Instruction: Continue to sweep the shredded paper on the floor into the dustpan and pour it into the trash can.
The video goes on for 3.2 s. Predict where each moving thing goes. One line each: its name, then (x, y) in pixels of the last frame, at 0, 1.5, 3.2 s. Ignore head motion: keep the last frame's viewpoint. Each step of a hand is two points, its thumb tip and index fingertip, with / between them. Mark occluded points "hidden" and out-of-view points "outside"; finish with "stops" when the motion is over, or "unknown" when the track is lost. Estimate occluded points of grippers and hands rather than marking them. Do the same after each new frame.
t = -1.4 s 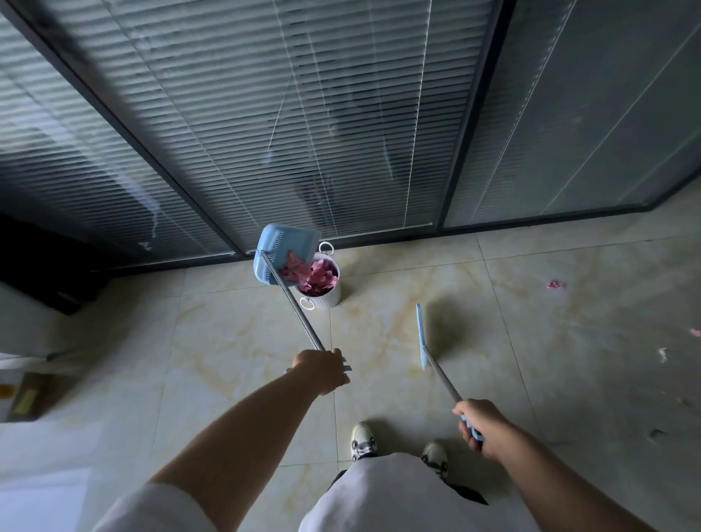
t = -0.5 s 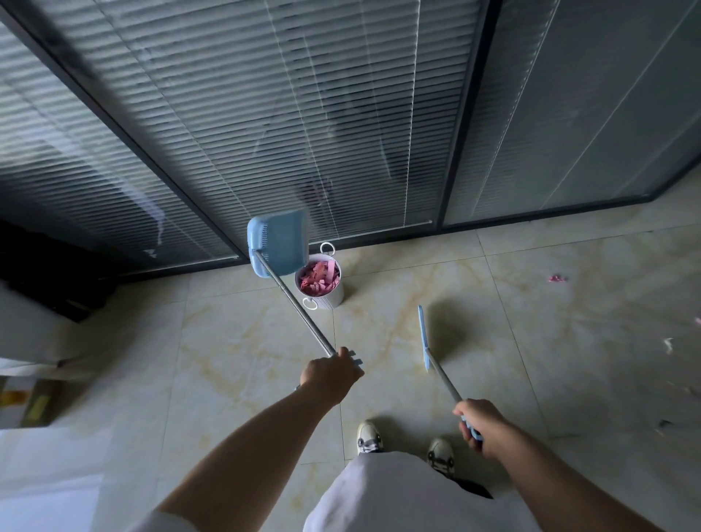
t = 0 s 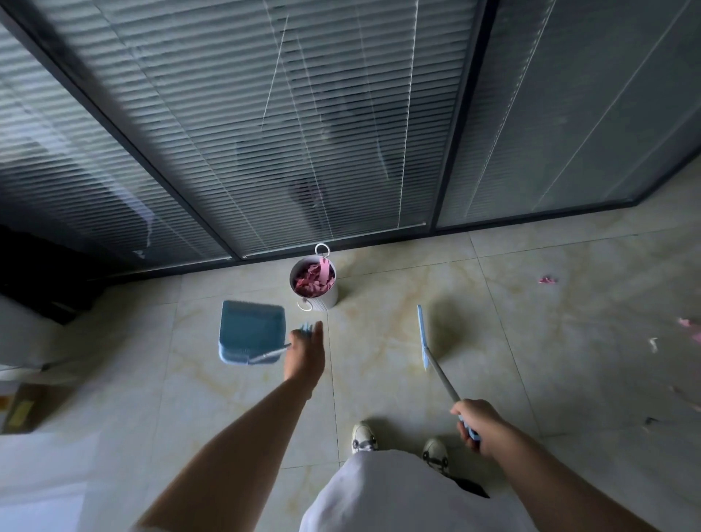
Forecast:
blue long-handled dustpan: (252, 331) (700, 396) outside
blue broom with metal handle: (426, 349) outside outside
left hand: (321, 324)/(313, 337) (671, 367)/(674, 370) outside
right hand: (457, 418)/(462, 426) outside outside

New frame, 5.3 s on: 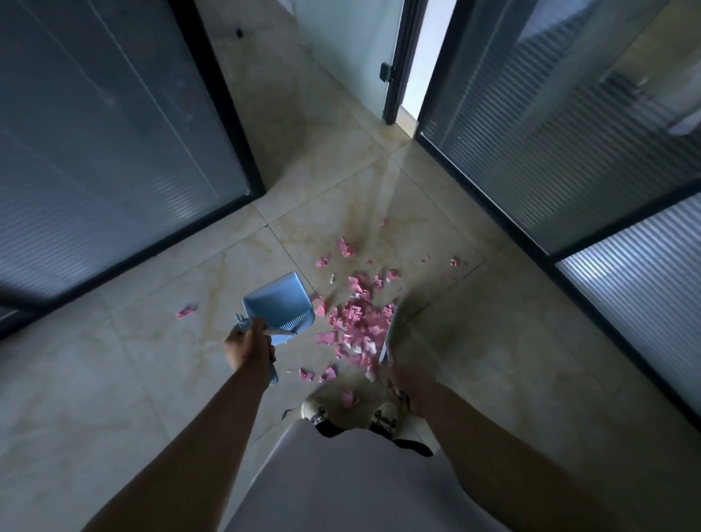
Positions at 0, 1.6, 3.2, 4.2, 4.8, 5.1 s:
blue long-handled dustpan: (279, 308) (269, 260) (228, 255) (37, 410) (30, 429) (30, 430)
blue broom with metal handle: (389, 340) (427, 218) (375, 185) (97, 300) (48, 347) (130, 329)
left hand: (264, 326)/(264, 330) (243, 300)/(250, 302) (186, 305)/(191, 306) (32, 428)/(44, 425) (15, 481)/(16, 481) (52, 458)/(50, 457)
right hand: (391, 367)/(392, 379) (413, 259)/(416, 254) (377, 219)/(378, 222) (191, 312)/(190, 316) (134, 338)/(133, 347) (211, 342)/(228, 350)

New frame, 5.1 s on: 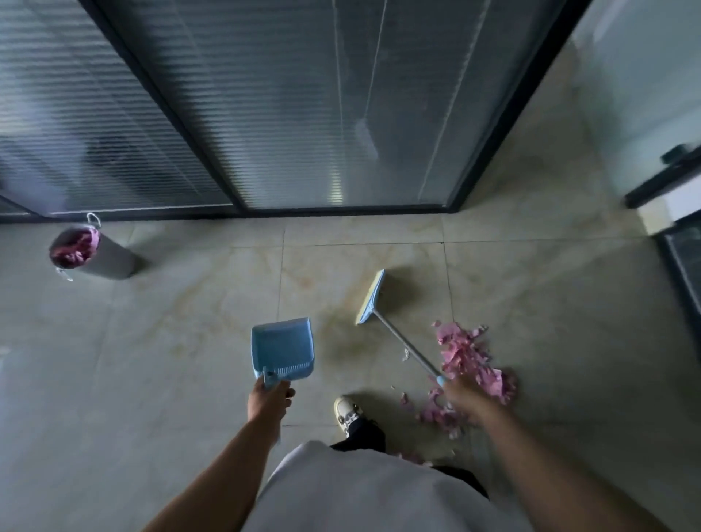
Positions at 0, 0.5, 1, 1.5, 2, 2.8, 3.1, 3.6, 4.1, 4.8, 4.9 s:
blue long-handled dustpan: (283, 349) (389, 373) (407, 458) outside outside outside outside outside outside (378, 492) (383, 485)
blue broom with metal handle: (375, 309) (497, 405) outside outside outside outside outside outside outside (584, 509) (575, 500)
pile of pink shredded paper: (468, 362) (468, 362) (468, 362) (468, 362) (468, 362) (468, 362) (468, 362) outside (473, 388) stops
left hand: (286, 383)/(286, 382) (349, 413)/(351, 414) outside outside outside outside outside outside outside (340, 520)/(335, 526) (344, 514)/(341, 518)
right hand: (444, 377)/(447, 390) (566, 506)/(572, 510) outside outside outside outside outside outside outside outside outside

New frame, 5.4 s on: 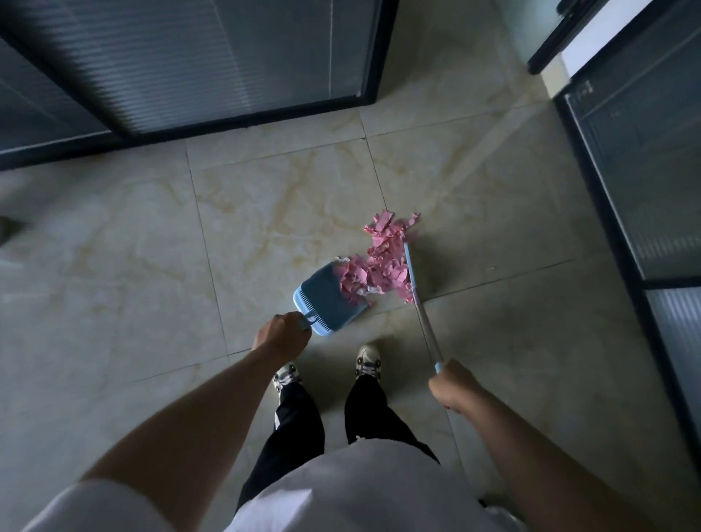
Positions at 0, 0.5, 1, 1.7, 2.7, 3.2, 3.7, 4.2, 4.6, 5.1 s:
blue long-handled dustpan: (326, 299) (326, 292) (331, 295) (304, 320) (279, 307) (233, 326) (99, 352) outside outside outside
blue broom with metal handle: (414, 287) (374, 290) (374, 285) (364, 250) (329, 277) (394, 297) (256, 348) (179, 225) (13, 171) outside
pile of pink shredded paper: (379, 268) (355, 278) (337, 291) (312, 312) (300, 295) (268, 303) (225, 301) (166, 276) (67, 281) outside
left hand: (303, 326)/(303, 327) (313, 305)/(312, 307) (313, 311)/(311, 309) (270, 360)/(270, 357) (251, 339)/(248, 340) (195, 356)/(197, 359) (61, 383)/(58, 387) outside outside outside
right hand: (442, 380)/(442, 376) (426, 392)/(422, 377) (454, 416)/(455, 387) (422, 344)/(427, 330) (426, 388)/(420, 359) (431, 401)/(437, 388) (277, 405)/(266, 404) (183, 312)/(194, 310) (63, 252)/(72, 253) outside

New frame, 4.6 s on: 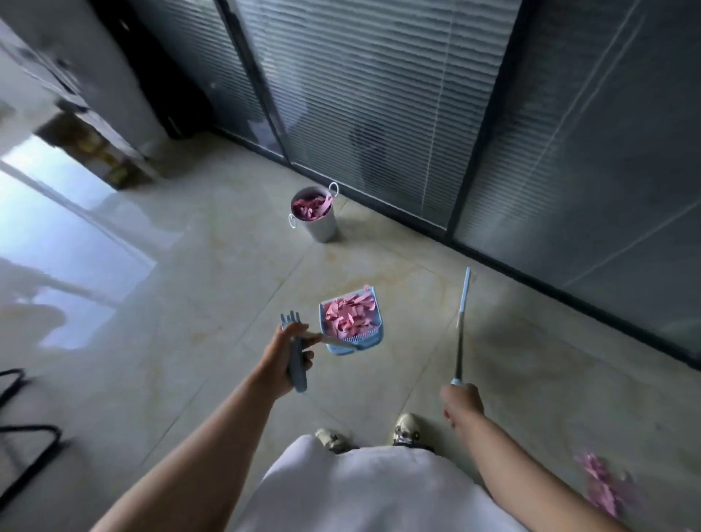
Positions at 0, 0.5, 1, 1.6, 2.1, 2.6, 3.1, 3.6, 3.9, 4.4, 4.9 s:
blue long-handled dustpan: (350, 321) (232, 281) (187, 183) (221, 145) (232, 135) (229, 137) (227, 135) (226, 129) (238, 133) (241, 133) (232, 126)
blue broom with metal handle: (461, 310) (348, 272) (331, 245) (341, 233) (344, 227) (343, 226) (344, 230) (344, 232) (348, 232) stops
pile of pink shredded paper: (350, 315) (232, 273) (186, 178) (225, 143) (239, 135) (248, 142) (243, 142) (241, 137) (254, 142) (262, 150) (260, 148)
left hand: (304, 330)/(308, 331) (200, 247)/(209, 255) (204, 189)/(211, 204) (275, 189)/(268, 199) (293, 204)/(282, 206) (294, 208)/(281, 208) (295, 211)/(282, 210) (297, 210)/(284, 207) (307, 214)/(293, 211) stops
right hand: (447, 387)/(448, 388) (376, 335)/(372, 336) (346, 306)/(342, 307) (361, 289)/(356, 293) (362, 289)/(359, 288) (361, 290)/(358, 288) (362, 295)/(359, 292) (362, 297)/(360, 295) (366, 298)/(363, 297) stops

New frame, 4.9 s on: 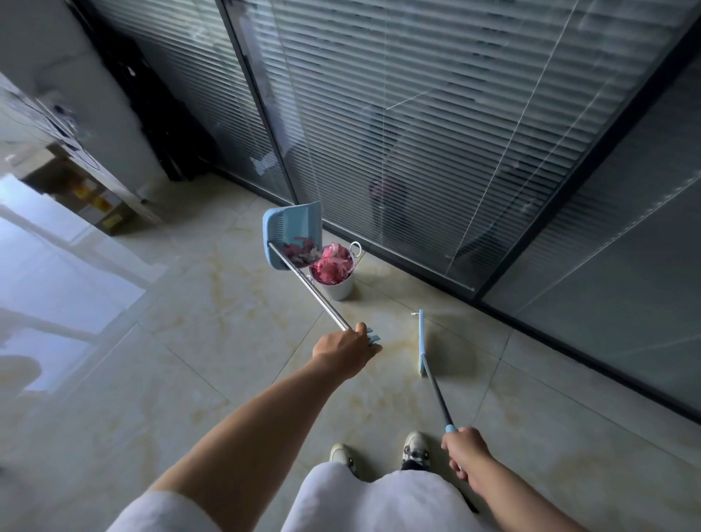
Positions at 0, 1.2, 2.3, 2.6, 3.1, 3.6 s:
blue long-handled dustpan: (291, 236) (298, 236) (254, 369) (338, 375) (529, 530) outside
blue broom with metal handle: (423, 354) (423, 358) (361, 362) (435, 407) outside outside
left hand: (378, 344)/(357, 329) (368, 363)/(351, 342) (291, 392)/(282, 387) (348, 417)/(345, 399) outside/(507, 525) outside
right hand: (452, 450)/(448, 446) (452, 455)/(449, 452) (406, 464)/(414, 463) outside outside outside

